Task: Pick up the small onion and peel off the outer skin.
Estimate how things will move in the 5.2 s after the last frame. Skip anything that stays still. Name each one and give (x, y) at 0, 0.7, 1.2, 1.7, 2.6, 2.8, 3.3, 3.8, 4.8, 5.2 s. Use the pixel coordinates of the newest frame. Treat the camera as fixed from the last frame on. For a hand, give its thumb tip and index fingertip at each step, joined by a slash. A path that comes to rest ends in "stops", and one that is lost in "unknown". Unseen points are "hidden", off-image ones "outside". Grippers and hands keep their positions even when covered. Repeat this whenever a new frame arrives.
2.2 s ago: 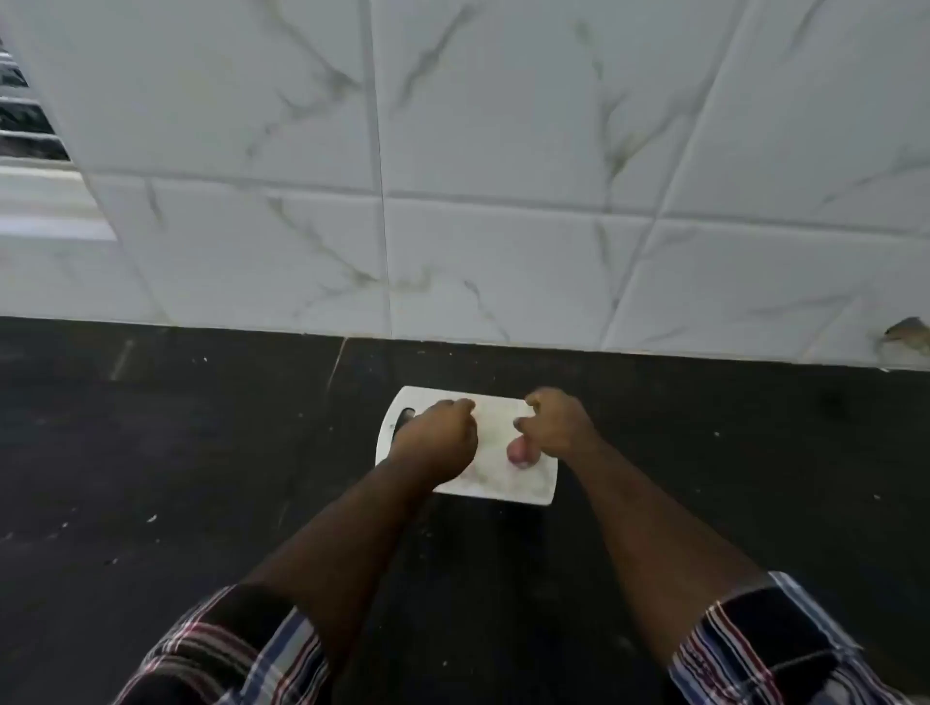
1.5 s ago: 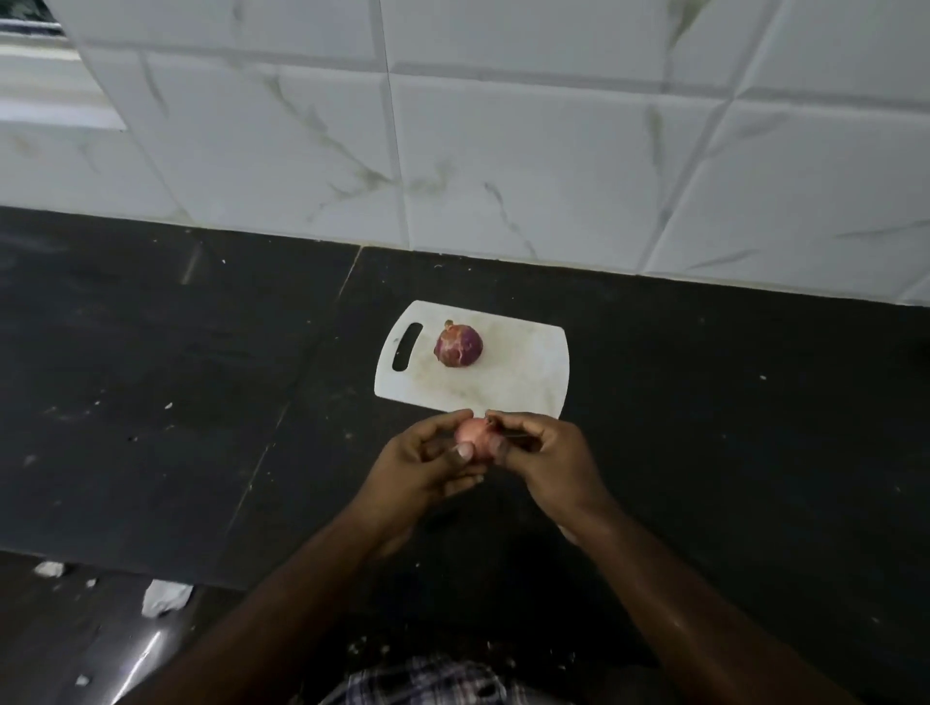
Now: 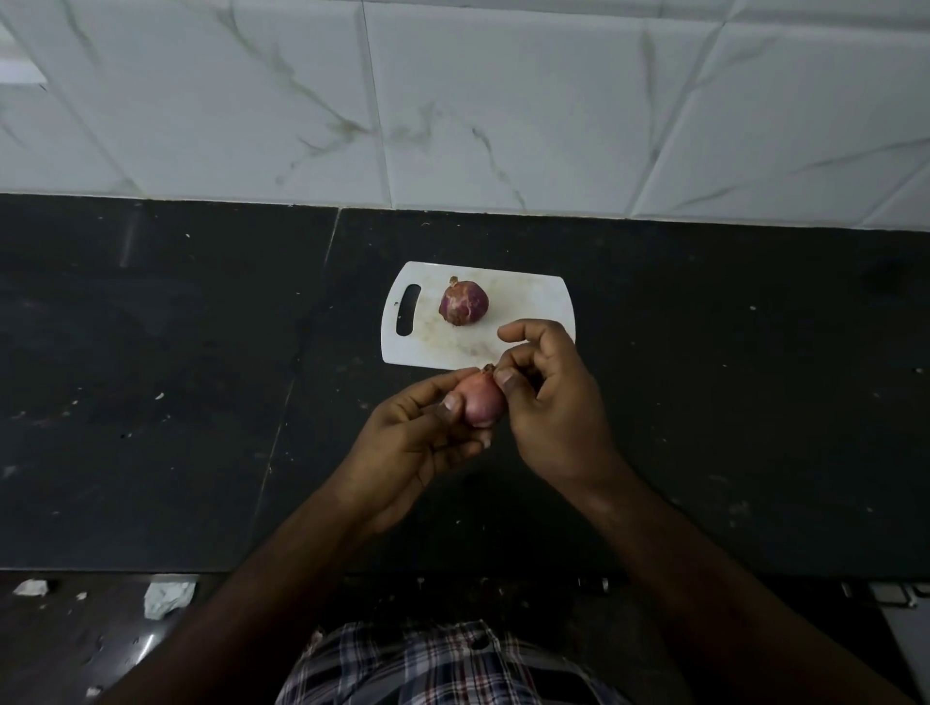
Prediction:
small pinkish-purple onion: (480, 400) (479, 418) (451, 418) (452, 419) (451, 423) (455, 423) (460, 419) (502, 387) (486, 397) (483, 392)
left hand: (461, 401)/(480, 380) (468, 407)/(494, 400) (434, 406)/(463, 398) (441, 406)/(461, 396) (433, 417)/(459, 399) (437, 420)/(460, 395) (439, 428)/(455, 390) (454, 419)/(459, 408) (469, 399)/(484, 369) (458, 391)/(483, 371)
right hand: (502, 366)/(498, 333) (509, 372)/(508, 336) (521, 409)/(512, 401) (464, 398)/(455, 354) (535, 412)/(508, 394) (481, 411)/(485, 379) (485, 407)/(478, 386) (513, 388)/(504, 356) (475, 420)/(502, 386) (477, 411)/(502, 375)

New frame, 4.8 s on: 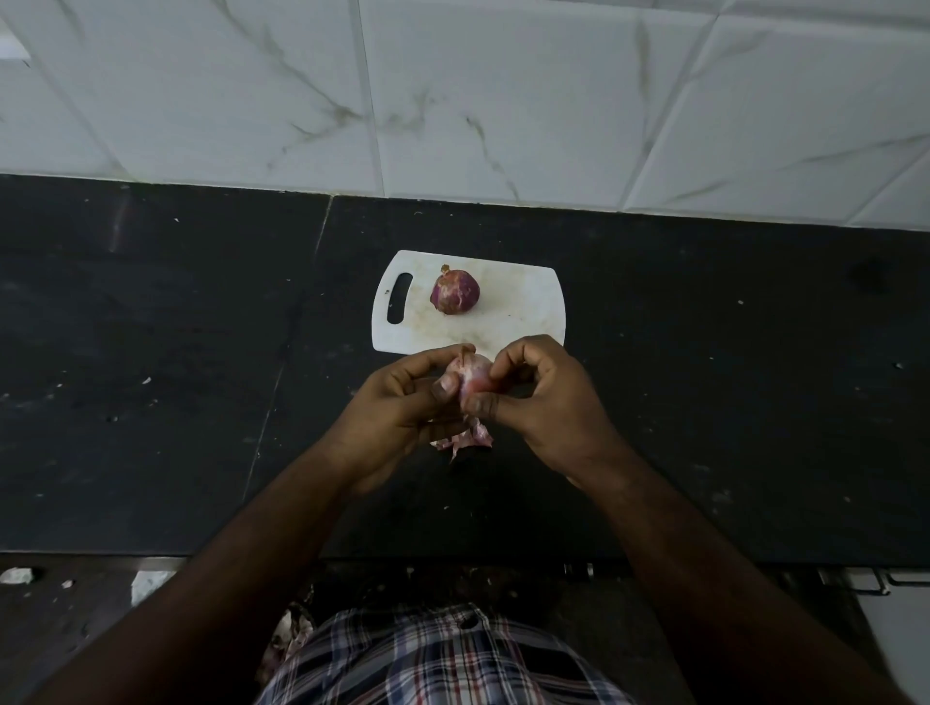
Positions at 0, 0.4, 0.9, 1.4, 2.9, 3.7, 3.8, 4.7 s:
small pinkish-purple onion: (474, 381) (471, 376) (473, 380) (474, 379) (445, 367) (436, 372) (422, 368) (414, 373)
left hand: (456, 382)/(472, 354) (446, 375)/(471, 356) (450, 376)/(475, 359) (450, 374)/(474, 357) (422, 359)/(451, 373) (433, 367)/(455, 380) (418, 361)/(446, 375) (407, 358)/(441, 379)
right hand: (462, 404)/(490, 371) (465, 395)/(489, 359) (462, 397)/(496, 363) (466, 393)/(498, 359) (493, 403)/(471, 391) (476, 393)/(468, 376) (475, 397)/(469, 384) (507, 344)/(497, 328)

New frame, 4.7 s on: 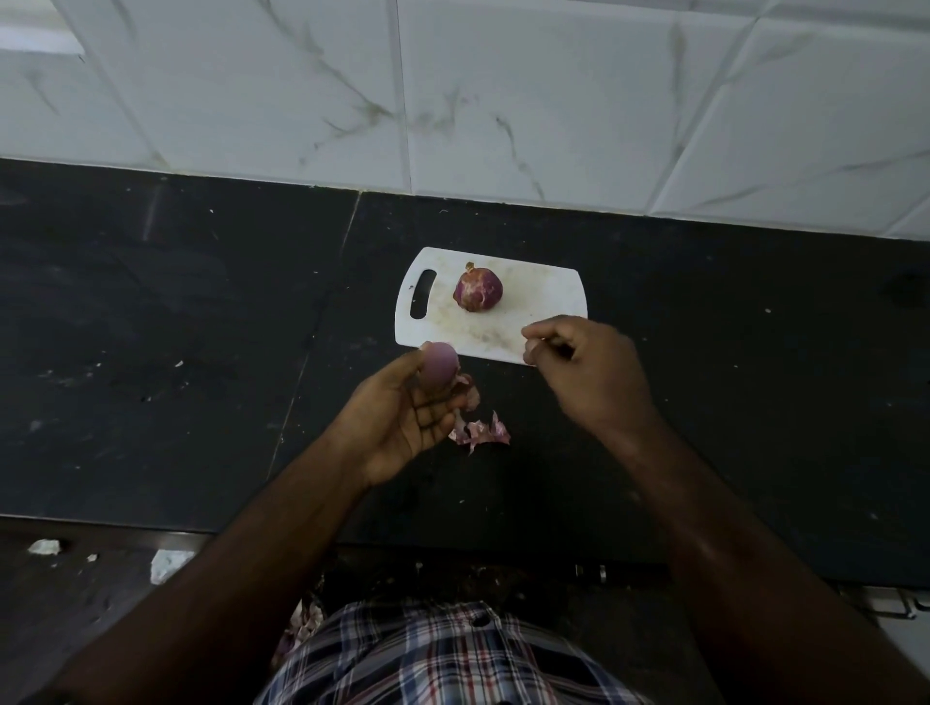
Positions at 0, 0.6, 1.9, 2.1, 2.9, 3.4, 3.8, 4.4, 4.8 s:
small pinkish-purple onion: (437, 366) (459, 354) (473, 345) (470, 346) (478, 340) (477, 347) (481, 340) (484, 332) (488, 336)
left hand: (432, 351)/(464, 374) (450, 336)/(483, 371) (461, 351)/(474, 324) (461, 350)/(474, 323) (471, 342)/(482, 320) (474, 351)/(480, 324) (477, 344)/(484, 314) (480, 338)/(487, 307) (487, 339)/(490, 311)
right hand: (531, 341)/(522, 325) (505, 355)/(498, 347) (477, 358)/(479, 324) (477, 359)/(480, 325) (488, 357)/(498, 323) (488, 366)/(500, 337) (492, 361)/(508, 329) (494, 345)/(517, 320) (498, 347)/(510, 330)

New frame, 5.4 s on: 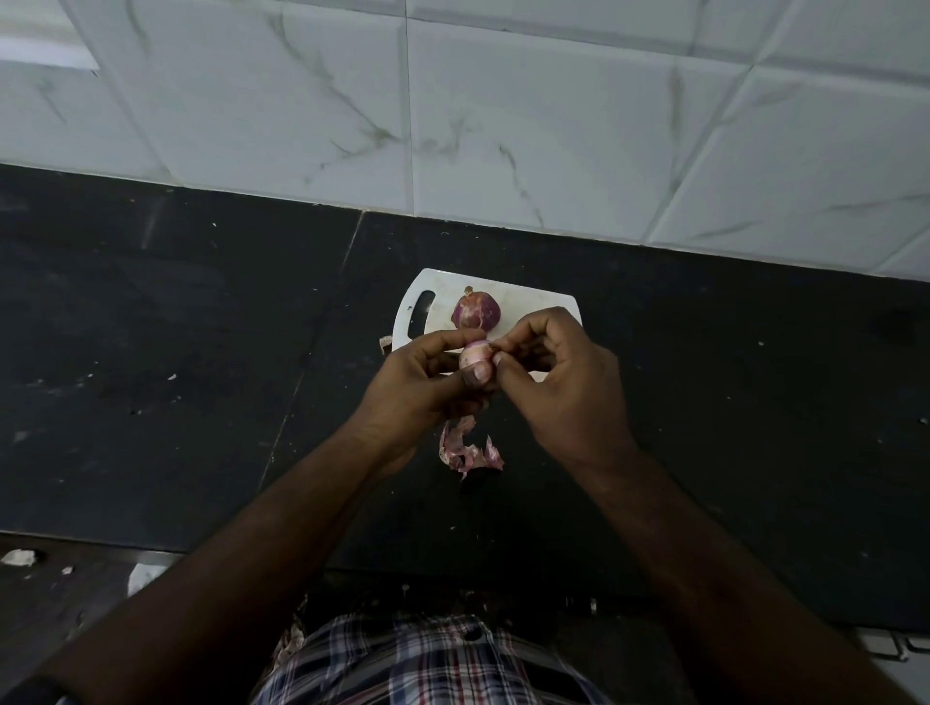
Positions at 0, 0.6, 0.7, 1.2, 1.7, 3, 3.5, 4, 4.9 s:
small pinkish-purple onion: (480, 363) (486, 380) (487, 384) (472, 380) (475, 381) (464, 387) (460, 392) (458, 400) (444, 386)
left hand: (487, 374)/(488, 339) (484, 370)/(501, 362) (489, 368)/(510, 367) (493, 388)/(486, 360) (469, 381)/(493, 369) (458, 369)/(483, 356) (450, 371)/(481, 365) (458, 371)/(483, 390) (447, 368)/(477, 389)
right hand: (497, 354)/(511, 339) (505, 357)/(497, 340) (508, 354)/(497, 341) (499, 360)/(500, 323) (496, 352)/(503, 321) (481, 356)/(495, 329) (487, 371)/(495, 337) (497, 360)/(496, 335) (480, 357)/(478, 334)

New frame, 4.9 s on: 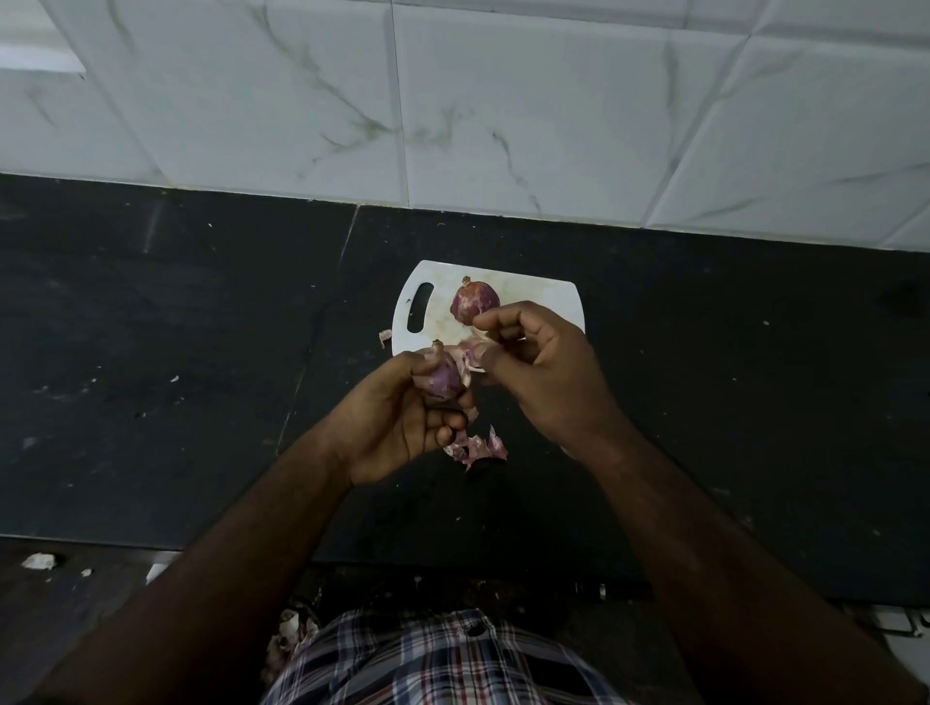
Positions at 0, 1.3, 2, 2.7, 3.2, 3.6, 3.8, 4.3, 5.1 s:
small pinkish-purple onion: (442, 376) (438, 383) (442, 383) (448, 382) (454, 386) (455, 380) (452, 377) (460, 377) (466, 383)
left hand: (444, 358)/(476, 379) (425, 393)/(465, 364) (446, 407)/(453, 363) (462, 416)/(455, 367) (469, 418)/(460, 370) (466, 406)/(456, 363) (463, 397)/(454, 359) (467, 397)/(468, 354) (469, 404)/(473, 359)
right hand: (477, 346)/(474, 323) (510, 359)/(509, 344) (452, 384)/(455, 356) (469, 383)/(461, 353) (486, 379)/(473, 353) (494, 370)/(480, 352) (486, 377)/(475, 350) (490, 382)/(474, 343) (485, 381)/(477, 356)

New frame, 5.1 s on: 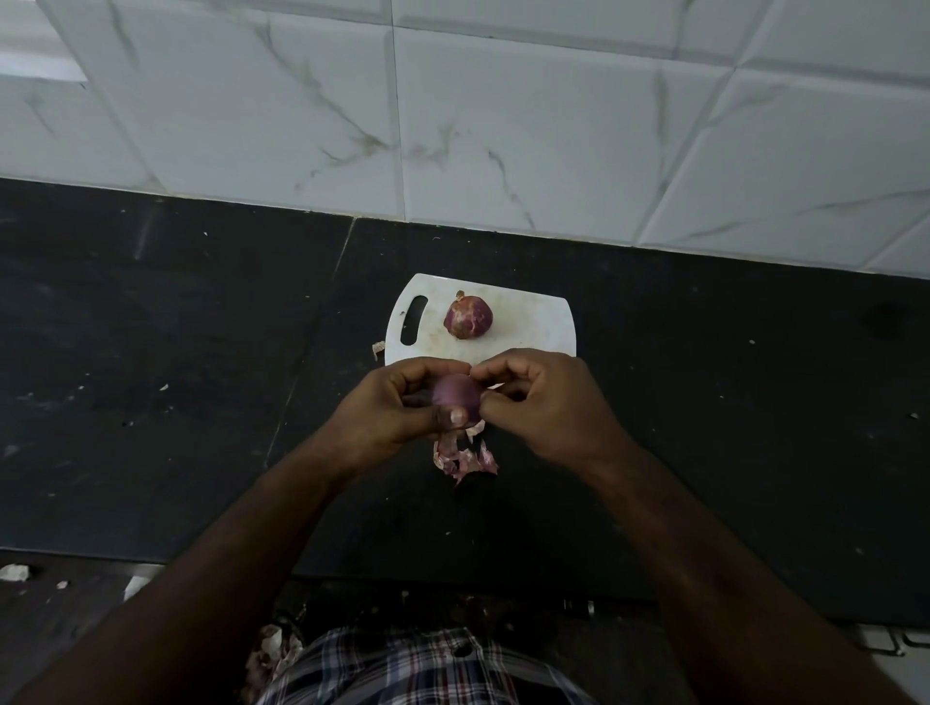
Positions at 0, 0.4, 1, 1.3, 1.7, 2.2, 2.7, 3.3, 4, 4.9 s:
left hand: (461, 419)/(466, 374) (467, 426)/(473, 376) (449, 419)/(458, 372) (452, 415)/(463, 369) (448, 424)/(457, 375) (441, 421)/(464, 373) (442, 420)/(468, 385) (439, 408)/(465, 379) (434, 398)/(460, 370) (435, 389)/(462, 381)
right hand: (478, 397)/(470, 372) (488, 397)/(480, 374) (489, 386)/(484, 363) (497, 396)/(494, 383) (457, 385)/(460, 356) (461, 404)/(448, 369) (461, 406)/(452, 375) (463, 404)/(458, 375) (471, 408)/(464, 388) (462, 405)/(457, 374)

